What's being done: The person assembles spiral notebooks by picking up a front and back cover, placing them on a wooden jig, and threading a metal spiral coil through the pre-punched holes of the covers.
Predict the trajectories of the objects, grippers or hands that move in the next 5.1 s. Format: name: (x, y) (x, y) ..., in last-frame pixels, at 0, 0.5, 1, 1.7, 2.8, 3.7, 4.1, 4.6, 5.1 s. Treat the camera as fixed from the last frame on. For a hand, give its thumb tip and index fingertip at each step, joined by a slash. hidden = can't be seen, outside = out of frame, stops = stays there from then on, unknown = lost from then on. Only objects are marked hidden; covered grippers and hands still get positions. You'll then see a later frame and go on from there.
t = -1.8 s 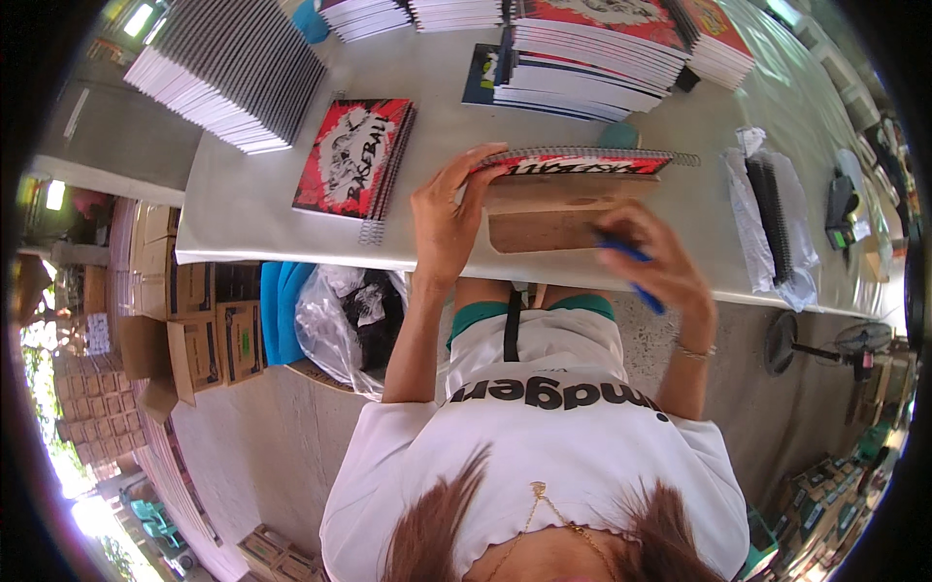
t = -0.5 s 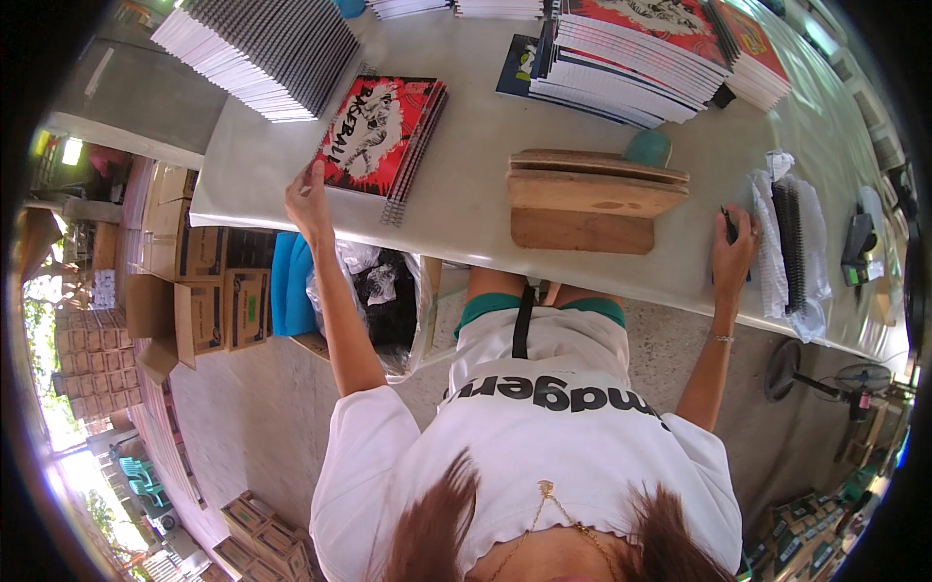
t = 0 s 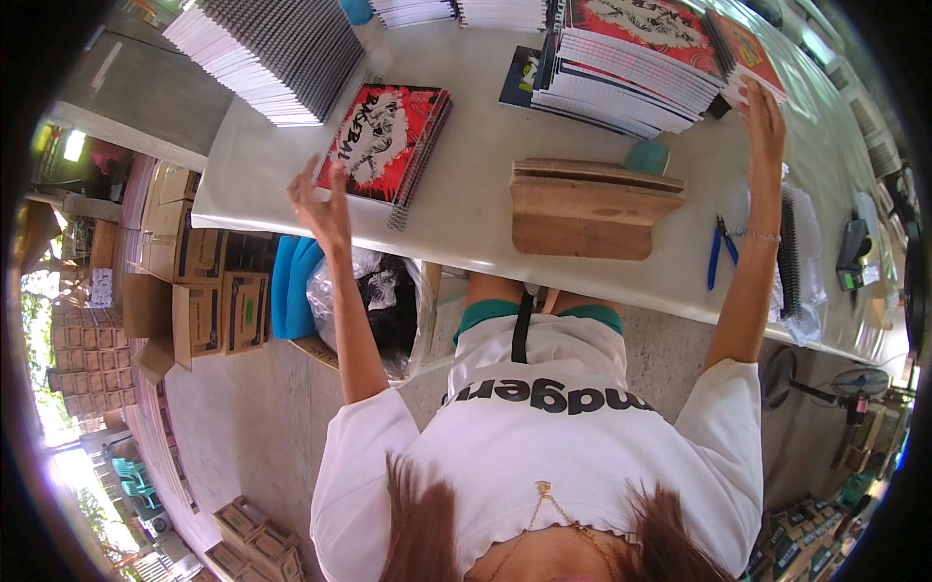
red Baseball notebook: (645, 25) (645, 25) (752, 117) (562, 171) (583, 160) (548, 153) (545, 155) (553, 157) (544, 155)
black spiral coil: hidden hidden hidden hidden (812, 237) (695, 195) (689, 195) (686, 196) (688, 230)
left hand: (334, 164)/(312, 162) (414, 187)/(403, 159) (422, 195)/(421, 179) (521, 183)/(494, 139) (552, 185)/(514, 135) (657, 198)/(634, 171) (651, 196)/(632, 171) (653, 193)/(631, 168) (652, 214)/(650, 193)
right hand: (753, 84)/(741, 76) (710, 44)/(705, 52) (757, 158)/(768, 152) (691, 214)/(705, 181) (814, 229)/(815, 227) (678, 195)/(676, 176) (669, 202)/(670, 178) (668, 196)/(669, 180) (665, 197)/(660, 185)

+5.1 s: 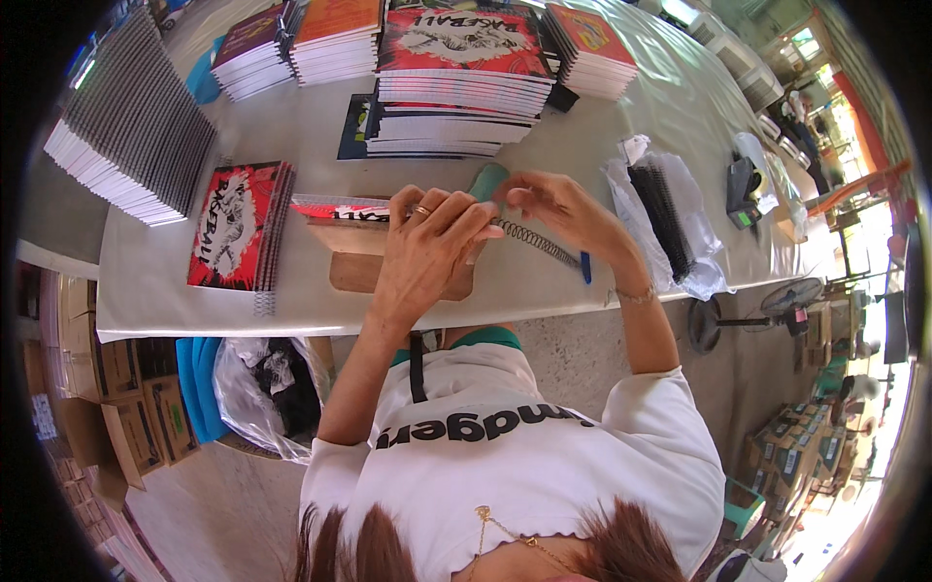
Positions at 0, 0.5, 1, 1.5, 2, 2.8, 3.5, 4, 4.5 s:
red Baseball notebook: (373, 212) (373, 208) (368, 207) (389, 208) (385, 204) (372, 210) (392, 204) (395, 202) (402, 194)
teal rubber pad: (488, 180) (496, 198) (525, 176) (518, 195) (486, 197) (449, 216) (456, 154) (416, 176) (443, 152)
wooden jig: (371, 255) (371, 257) (373, 257) (392, 257) (390, 255) (405, 269) (415, 258) (408, 250) (413, 243)
black spiral coil: (536, 240) (545, 237) (552, 238) (538, 240) (518, 256) (512, 254) (495, 221) (472, 206) (467, 194)
left hand: (494, 237)/(487, 217) (498, 234)/(487, 211) (499, 223)/(473, 201) (478, 231)/(439, 208) (456, 232)/(429, 211) (430, 237)/(408, 176) (433, 220)/(379, 152) (395, 198)/(317, 145) (379, 186)/(313, 140)
right hand: (510, 212)/(504, 201) (489, 227)/(473, 189) (570, 166)/(516, 152) (517, 201)/(498, 184) (494, 243)/(480, 204) (453, 250)/(448, 208) (440, 182)/(445, 159) (422, 167)/(421, 158) (432, 126)/(423, 151)

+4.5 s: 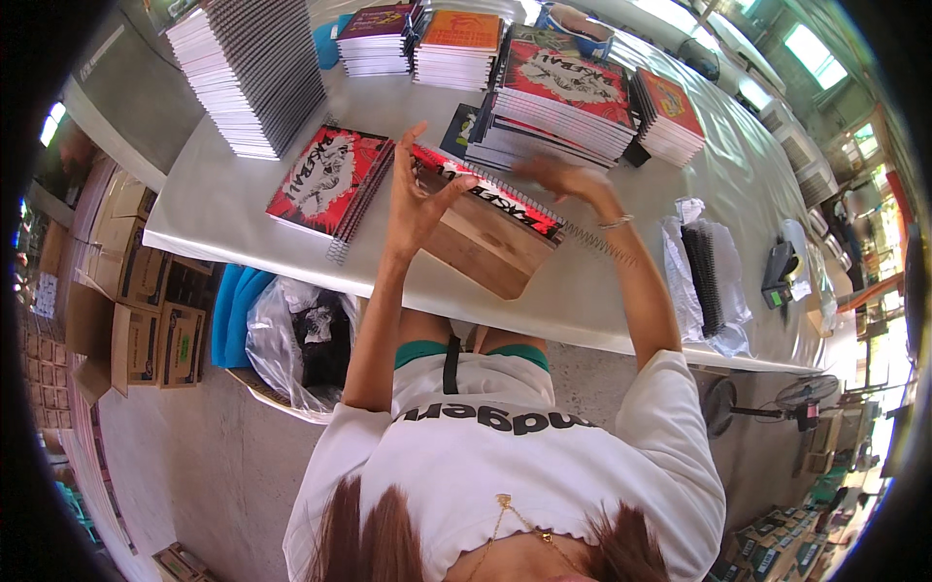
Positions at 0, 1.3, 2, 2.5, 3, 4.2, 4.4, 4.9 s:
red Baseball notebook: (489, 194) (475, 195) (480, 196) (480, 199) (509, 211) (514, 215) (518, 214) (511, 208)
blue-handled pliers: (637, 281) (637, 281) (637, 281) (637, 281) (637, 281) (453, 248) (460, 259) (627, 270)
teal rubber pad: (527, 172) (462, 160) (444, 145) (426, 157) (557, 200) stops
wooden jig: (488, 237) (477, 241) (490, 240) (488, 240) (522, 250) (532, 244) (519, 235) (519, 235)
black spiral coil: (539, 212) (526, 213) (506, 200) (493, 200) (514, 202) (526, 209) (532, 205) (522, 203)
left hand: (473, 181)/(426, 126) (436, 170)/(422, 139) (433, 166)/(421, 132) (427, 168)/(413, 135) (451, 205)/(438, 198) (436, 212)/(443, 197) (434, 215)/(444, 194) (438, 192)/(443, 183)
right hand: (524, 146)/(510, 167) (469, 175)/(452, 164) (438, 160)/(442, 143) (438, 163)/(439, 155) (563, 221)/(569, 193) (439, 258)/(453, 222) (458, 237)/(443, 233) (629, 262)/(641, 249)

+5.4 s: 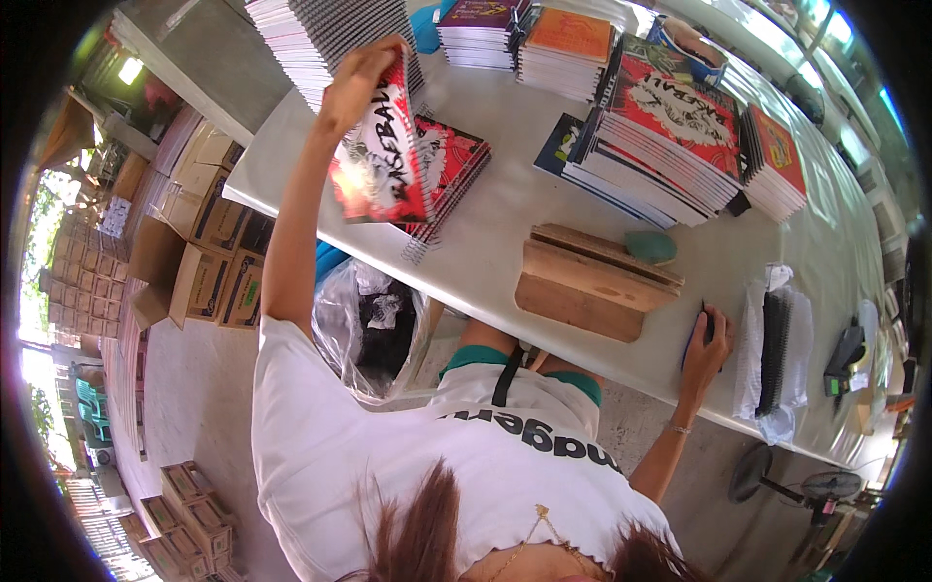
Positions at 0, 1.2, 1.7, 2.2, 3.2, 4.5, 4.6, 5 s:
red Baseball notebook: (379, 145) (419, 178) stops
red Baseball notebook: (677, 112) (677, 112) (731, 142) (722, 282) (573, 229) (579, 221) (578, 221) (572, 226)
wooden jig: (593, 282) (593, 282) (593, 282) (593, 282) (593, 282) (593, 282) (593, 282) (562, 257)
black spiral coil: (418, 138) (449, 201) stops
black spiral coil: hidden hidden hidden hidden (776, 348) (687, 292) (686, 293) (673, 329)
left hand: (384, 55)/(398, 61) (493, 141)/(490, 141) (500, 158)/(514, 147) (478, 221)/(490, 213) (538, 221)/(515, 160) (655, 283)/(654, 257) (658, 286)/(653, 258) (645, 301)/(653, 279)
right hand: (704, 316)/(709, 310) (751, 153)/(743, 155) (765, 181)/(770, 174) (745, 309)/(758, 293) (785, 335)/(788, 328) (675, 297)/(681, 278) (675, 300)/(679, 281) (669, 291)/(662, 284)

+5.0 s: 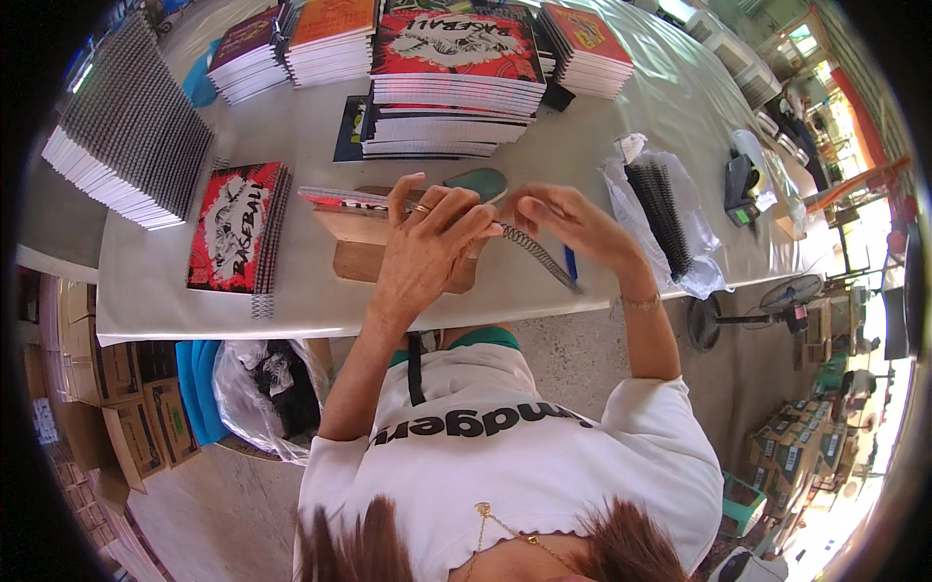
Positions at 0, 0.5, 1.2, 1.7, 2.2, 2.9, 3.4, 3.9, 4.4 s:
red Baseball notebook: (379, 205) (380, 199) (399, 202) (401, 196) (403, 199) (410, 194) (412, 196) (418, 193) (420, 190)
teal rubber pad: (476, 183) (497, 187) (539, 212) (500, 212) (490, 229) (468, 212) (441, 197) (460, 155) (457, 175)
wooden jig: (373, 244) (370, 245) (377, 260) (380, 250) (407, 254) (404, 263) (405, 257) (410, 245) (406, 245)
black spiral coil: (536, 250) (540, 235) (541, 228) (518, 231) (520, 254) (507, 241) (494, 225) (473, 205) (471, 199)
left hand: (493, 237)/(490, 213) (503, 231)/(493, 212) (476, 225)/(440, 196) (479, 229)/(439, 204) (466, 235)/(435, 205) (462, 228)/(428, 145) (437, 212)/(396, 145) (420, 199)/(368, 151) (403, 185)/(343, 127)
right hand: (516, 215)/(507, 212) (491, 215)/(482, 172) (627, 189)/(530, 178) (555, 218)/(497, 193) (520, 239)/(484, 202) (481, 200)/(472, 177) (467, 187)/(461, 166) (493, 143)/(479, 146) (449, 184)/(452, 177)

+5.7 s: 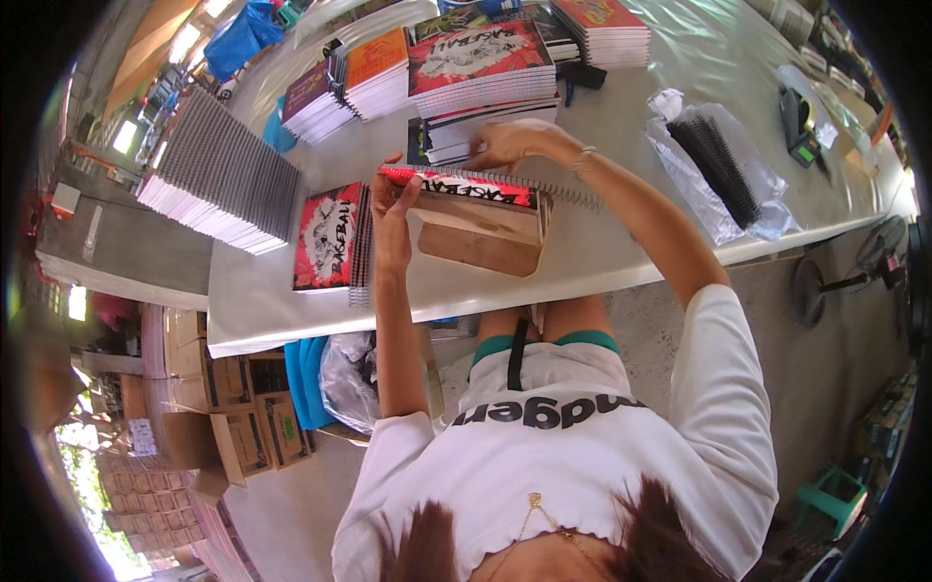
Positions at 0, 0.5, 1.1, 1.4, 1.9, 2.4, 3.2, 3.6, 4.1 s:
red Baseball notebook: (463, 188) (467, 184) (464, 187) (472, 180) (487, 181) (491, 182) (484, 188) (321, 205) (328, 238)
blue-handled pliers: (650, 204) (650, 204) (650, 204) (650, 204) (630, 205) (445, 235) (610, 239) (645, 199) (647, 217)
teal rubber pad: (478, 150) (451, 135) (460, 154) (494, 154) (523, 156) stops
wooden jig: (479, 233) (484, 228) (484, 229) (484, 229) (508, 223) (529, 220) (510, 224) stops
black spiral coil: (507, 179) (501, 177) (483, 175) (486, 167) (496, 166) (498, 170) (493, 172) (362, 216) (366, 244)
left hand: (419, 179)/(403, 154) (415, 174)/(401, 147) (411, 177)/(397, 150) (420, 166)/(410, 144) (420, 198)/(419, 193) (427, 206)/(424, 187) (418, 211)/(421, 188) (267, 245)/(269, 238) (291, 274)/(289, 276)
right hand: (449, 177)/(473, 172) (450, 127)/(470, 140) (441, 141)/(440, 153) (505, 177)/(480, 149) (620, 210)/(633, 183) (445, 247)/(442, 215) (592, 233)/(593, 213) (634, 197)/(638, 184) (618, 164)/(620, 148)

